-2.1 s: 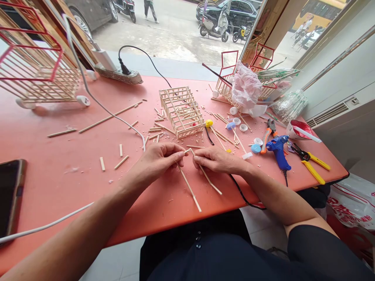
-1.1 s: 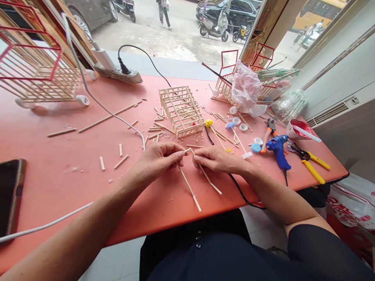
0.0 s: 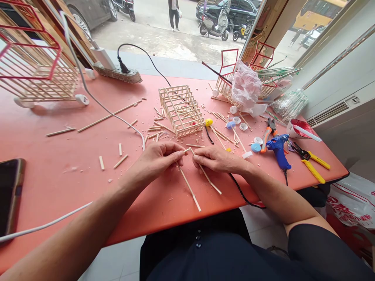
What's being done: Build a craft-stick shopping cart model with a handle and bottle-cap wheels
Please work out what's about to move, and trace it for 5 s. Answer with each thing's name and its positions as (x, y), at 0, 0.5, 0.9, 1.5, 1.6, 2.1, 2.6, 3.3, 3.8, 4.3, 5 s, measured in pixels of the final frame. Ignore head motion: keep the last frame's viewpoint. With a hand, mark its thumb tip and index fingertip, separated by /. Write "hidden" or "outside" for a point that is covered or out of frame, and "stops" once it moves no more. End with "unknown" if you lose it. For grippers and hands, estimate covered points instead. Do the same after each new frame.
U-shaped wooden stick frame: (195, 174) (195, 174) (195, 174) (195, 173) (195, 172) (195, 168) (195, 169) (195, 169) (194, 170) (191, 165) (190, 165)
left hand: (188, 155)/(186, 159) (188, 154)/(186, 158) (188, 155)/(187, 158) (188, 154)/(186, 157) (188, 153)/(186, 157) (187, 150)/(184, 157) (188, 151)/(185, 156) (188, 152)/(184, 156) (188, 152)/(185, 157) (184, 147)/(181, 153) (184, 147)/(180, 153)
right hand: (193, 159)/(201, 169) (193, 159)/(201, 169) (193, 159)/(201, 169) (192, 158)/(199, 168) (192, 157)/(198, 168) (192, 153)/(195, 160) (192, 154)/(198, 162) (192, 155)/(199, 162) (192, 154)/(199, 163) (192, 157)/(192, 166) (192, 157)/(194, 167)

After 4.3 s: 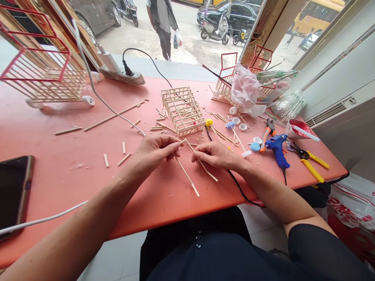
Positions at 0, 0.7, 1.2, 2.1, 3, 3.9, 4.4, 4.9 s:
left hand: (185, 145)/(182, 151) (185, 145)/(181, 151) (182, 143)/(182, 145) (176, 174)/(184, 174) (180, 181)/(187, 184) (181, 181)/(186, 184) (181, 180)/(186, 185) (166, 157)/(172, 155)
right hand: (192, 155)/(193, 163) (192, 155)/(195, 165) (201, 152)/(200, 156) (205, 174)/(203, 174) (199, 175)/(202, 177) (198, 174)/(203, 175) (199, 172)/(204, 177) (202, 165)/(202, 170)

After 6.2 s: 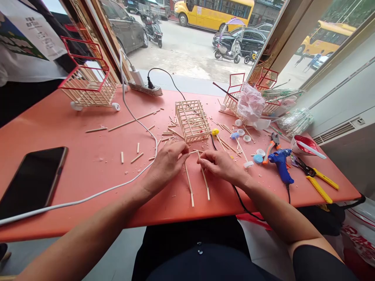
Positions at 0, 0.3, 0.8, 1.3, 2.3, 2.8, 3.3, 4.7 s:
U-shaped wooden stick frame: (196, 174) (197, 175) (198, 178) (197, 179) (196, 180) stops
left hand: (187, 153)/(187, 156) (192, 154)/(192, 157) (195, 155)/(194, 160) (195, 156)/(195, 162) (196, 154)/(193, 161) (196, 154)/(193, 162) (196, 155)/(193, 163) (197, 157)/(194, 165)

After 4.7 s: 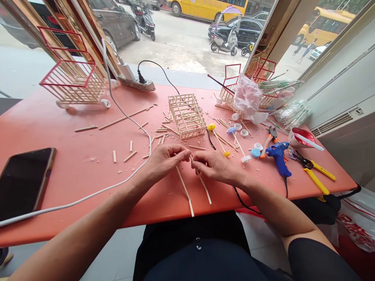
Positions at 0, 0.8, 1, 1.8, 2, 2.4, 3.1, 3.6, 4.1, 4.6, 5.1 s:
U-shaped wooden stick frame: (193, 180) (192, 178) (193, 179) (195, 172) (196, 172) (192, 179) (193, 179) (198, 166) (195, 143) (201, 130) (200, 124)
left hand: (193, 153)/(190, 161) (192, 151)/(190, 159) (191, 153)/(190, 160) (186, 145)/(184, 158) (186, 150)/(185, 158) (191, 153)/(190, 159) (192, 155)/(191, 159) (187, 153)/(184, 151) (177, 138)/(170, 132) (181, 141)/(173, 138) (196, 148)/(189, 143)
right hand: (194, 164)/(195, 170) (195, 164)/(195, 169) (195, 164)/(195, 170) (197, 158)/(199, 164) (197, 158)/(198, 164) (194, 164)/(193, 169) (193, 164)/(193, 169) (197, 150)/(196, 156) (199, 149)/(199, 150) (198, 142)/(200, 146) (203, 133)/(208, 138)

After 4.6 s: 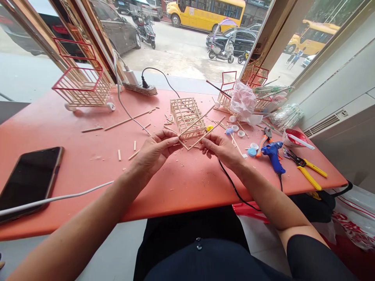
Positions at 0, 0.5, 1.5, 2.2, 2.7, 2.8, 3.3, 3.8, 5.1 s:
U-shaped wooden stick frame: (201, 129) (200, 124) (188, 113) (189, 114) (186, 116) (186, 117) (183, 136) (185, 143) (186, 140)
unpainted wooden stick basket: (187, 118) (187, 118) (187, 118) (187, 118) (185, 120) (185, 121) (183, 137) (185, 142) (185, 142)
left hand: (183, 139)/(175, 137) (196, 145)/(190, 142) (180, 127)/(179, 125) (180, 128)/(178, 119) (178, 128)/(177, 121) (178, 129)/(177, 122) (174, 151)/(171, 141) (172, 161)/(170, 148) (176, 161)/(179, 165)
right hand: (198, 140)/(200, 145) (203, 132)/(207, 137) (199, 116)/(199, 119) (203, 121)/(204, 120) (201, 123)/(198, 122) (201, 124)/(198, 123) (203, 147)/(199, 143) (198, 164)/(195, 152) (196, 161)/(195, 164)

